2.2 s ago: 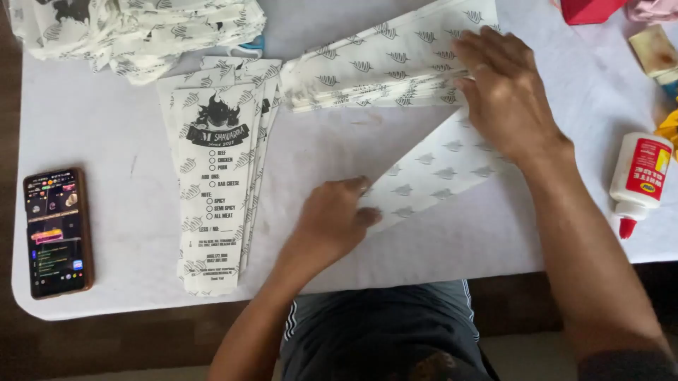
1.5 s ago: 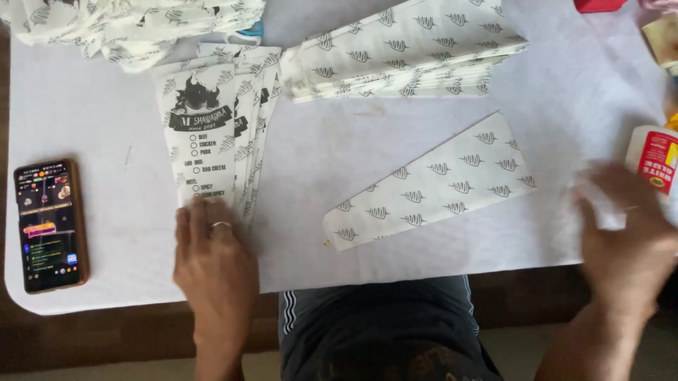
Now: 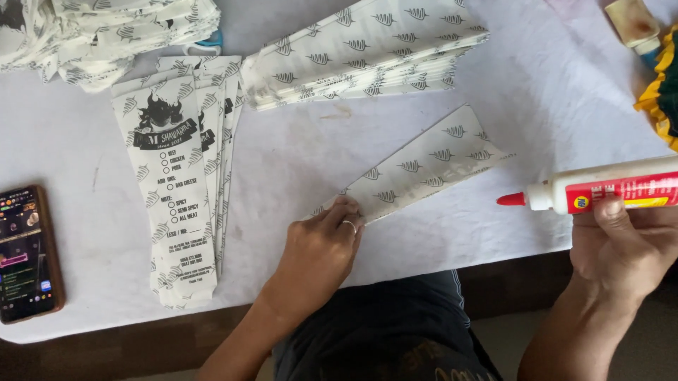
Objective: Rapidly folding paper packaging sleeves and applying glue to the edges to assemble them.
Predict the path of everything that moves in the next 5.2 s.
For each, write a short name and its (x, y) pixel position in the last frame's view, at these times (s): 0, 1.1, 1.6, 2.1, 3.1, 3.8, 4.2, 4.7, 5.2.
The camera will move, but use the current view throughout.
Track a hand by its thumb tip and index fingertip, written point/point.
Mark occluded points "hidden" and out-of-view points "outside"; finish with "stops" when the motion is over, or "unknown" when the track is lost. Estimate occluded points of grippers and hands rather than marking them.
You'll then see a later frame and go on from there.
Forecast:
white glue bottle with red nozzle: (604, 189) (499, 199) (612, 174) (588, 173) (486, 200) (429, 213) (609, 169) stops
printed paper sleeve: (413, 173) (413, 173) (416, 178) (413, 176) (414, 173) (413, 167) (412, 178) (412, 175) (246, 110)
left hand: (357, 217)/(348, 232) (348, 218)/(346, 220) (349, 218)/(345, 220) (347, 217)/(345, 220) (347, 214)/(352, 211) (353, 215)/(356, 209) (360, 232)/(373, 231) (379, 224)/(341, 180) (193, 203)/(173, 210)
right hand: (609, 196)/(637, 158) (490, 215)/(521, 202) (609, 177)/(642, 171) (576, 177)/(601, 178) (479, 214)/(504, 197) (436, 223)/(445, 232) (617, 167)/(647, 173) (443, 242)/(464, 177) (442, 89)/(438, 45)

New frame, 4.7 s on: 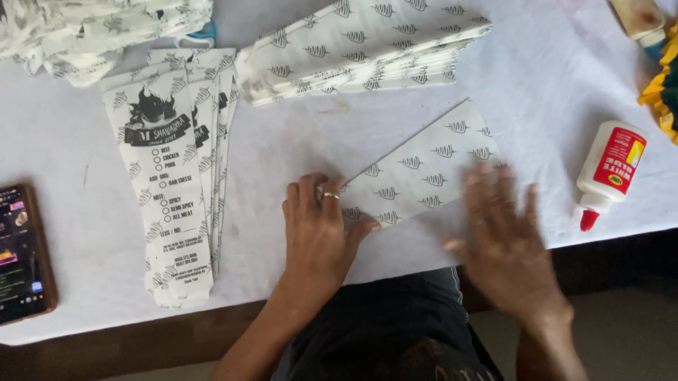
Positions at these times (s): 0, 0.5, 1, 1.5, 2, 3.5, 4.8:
white glue bottle with red nozzle: (611, 169) (611, 169) (611, 169) (611, 169) (611, 169) (618, 184) (620, 167)
printed paper sleeve: (413, 175) (246, 109) (172, 175) (167, 185) stops
printed paper sleeve: (362, 42) (362, 42) (362, 42) (398, 81) (408, 155) (419, 151) (425, 153)
left hand: (379, 223)/(340, 180) (191, 204)/(170, 212) (233, 219)/(196, 205) (339, 184)/(321, 167) (383, 198)/(374, 178) (356, 185)/(381, 168) (370, 166)/(366, 165)
right hand: (444, 242)/(466, 177) (444, 87)/(440, 42) (462, 113)/(445, 93) (472, 112)/(431, 95) (585, 170)/(657, 156) (617, 185)/(651, 156) (615, 165)/(655, 152)

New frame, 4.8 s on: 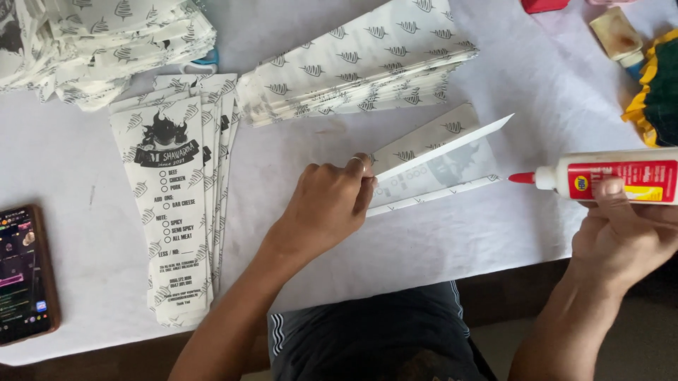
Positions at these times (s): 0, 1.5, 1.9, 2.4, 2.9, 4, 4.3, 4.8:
white glue bottle with red nozzle: (608, 177) (535, 169) (604, 164) (600, 178) (600, 178) (604, 173) (609, 173) (529, 180)
printed paper sleeve: (418, 167) (404, 168) (407, 169) (405, 171) (417, 161) (169, 207) stops
printed paper sleeve: (358, 58) (358, 58) (358, 58) (358, 58) (358, 58) (411, 165) (409, 167) (415, 162)
left hand: (366, 179)/(363, 178) (378, 203)/(372, 202) (368, 210)/(378, 212) (373, 203)/(372, 218) (380, 204)/(354, 188) (361, 215)/(356, 198) (343, 208)/(355, 196) (346, 196)/(342, 199)
right hand: (604, 174)/(642, 162) (550, 168)/(581, 189) (594, 169)/(630, 131) (451, 223)/(466, 177) (440, 80)/(433, 45) (580, 161)/(616, 151) (618, 160)/(627, 152) (522, 186)/(566, 172)

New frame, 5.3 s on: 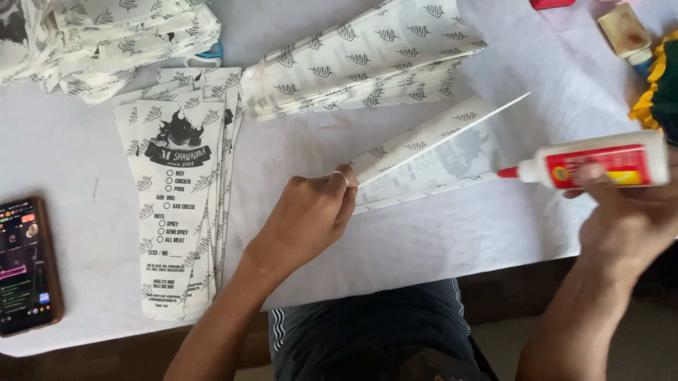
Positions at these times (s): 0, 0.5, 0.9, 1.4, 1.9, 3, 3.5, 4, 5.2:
white glue bottle with red nozzle: (593, 165) (569, 165) (429, 189) (462, 178) (646, 150) (632, 175) stops
printed paper sleeve: (418, 159) (417, 160) (416, 146) (409, 155) (414, 166) (407, 172) stops
left hand: (349, 186)/(346, 190) (348, 186)/(346, 187) (344, 176)/(344, 180) (346, 182)/(348, 188) (344, 208)/(356, 208) (351, 210)/(359, 207) (357, 220)/(362, 213) (350, 240)/(352, 216) (366, 197)/(355, 158)
right hand: (583, 164)/(622, 156) (565, 160)/(602, 173) (429, 195)/(458, 179) (475, 177)/(499, 182) (598, 149)/(587, 160) (486, 193)/(483, 190) (450, 209)/(447, 182) (488, 221)/(503, 176) (432, 174)/(475, 92)

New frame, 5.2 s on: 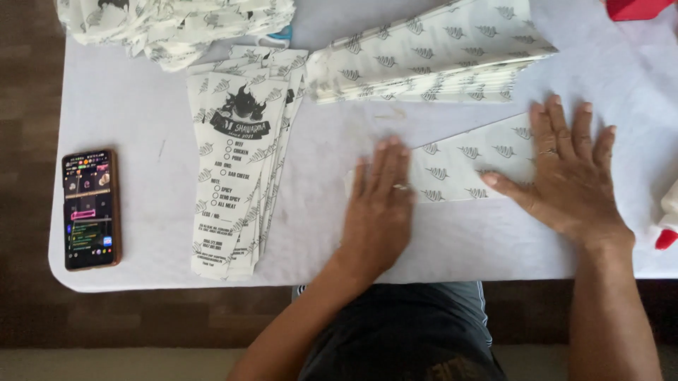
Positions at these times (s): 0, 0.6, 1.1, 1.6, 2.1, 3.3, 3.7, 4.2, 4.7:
white glue bottle with red nozzle: (670, 212) (670, 212) (670, 212) (670, 212) outside outside outside (618, 198) outside
printed paper sleeve: (461, 166) (466, 169) (339, 179) (239, 150) (234, 159) stops
printed paper sleeve: (429, 48) (423, 51) (447, 77) (466, 173) (466, 167) (466, 169) (466, 169) (470, 166) (474, 171)
left hand: (411, 191)/(406, 151) (417, 188)/(386, 158) (291, 208)/(283, 175) (240, 189)/(244, 194) (425, 205)/(422, 190) (402, 207)/(422, 190) (403, 201)/(430, 189) (398, 189)/(414, 194) (428, 177)/(416, 175)
right hand: (485, 174)/(538, 98) (478, 79)/(460, 47) (508, 92)/(494, 87) (667, 177)/outside (663, 191)/outside outside outside (577, 209)/(598, 213) (661, 197)/outside

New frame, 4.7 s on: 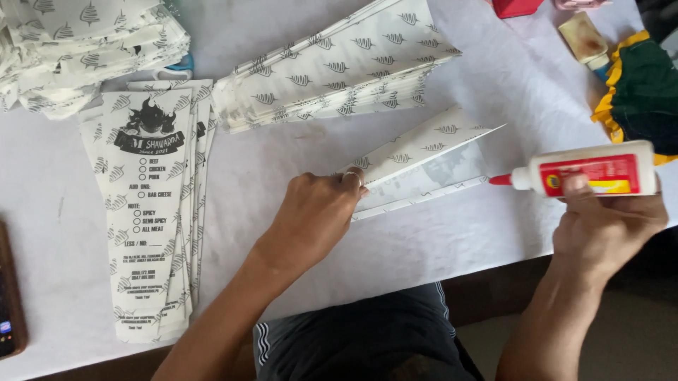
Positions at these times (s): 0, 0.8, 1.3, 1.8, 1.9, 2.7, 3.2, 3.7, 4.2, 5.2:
white glue bottle with red nozzle: (585, 171) (446, 191) (359, 212) (587, 164) (589, 162) (582, 168) (582, 168) (582, 168) (574, 165) (622, 177)
printed paper sleeve: (408, 171) (411, 151) (417, 146) (404, 169) (405, 169) (402, 160) (102, 152) (140, 203) stops
printed paper sleeve: (339, 61) (339, 61) (339, 61) (339, 61) (339, 61) (339, 61) (351, 66) (399, 177) (403, 171) (404, 171)
left hand: (361, 187)/(350, 186) (360, 179)/(346, 181) (354, 171)/(342, 175) (361, 241)/(356, 222) (361, 245)/(359, 215) (365, 211)/(333, 194) (6, 244)/(0, 253) (265, 222)/(241, 213) (366, 204)/(354, 200) (376, 188)/(386, 194)
right hand: (568, 174)/(603, 168) (438, 202)/(458, 187) (351, 230)/(376, 206) (594, 159)/(616, 146) (580, 177)/(631, 138) (467, 138)/(484, 99) (398, 74)/(384, 68) (466, 192)/(471, 168) (558, 164)/(574, 173) (620, 185)/(617, 165)

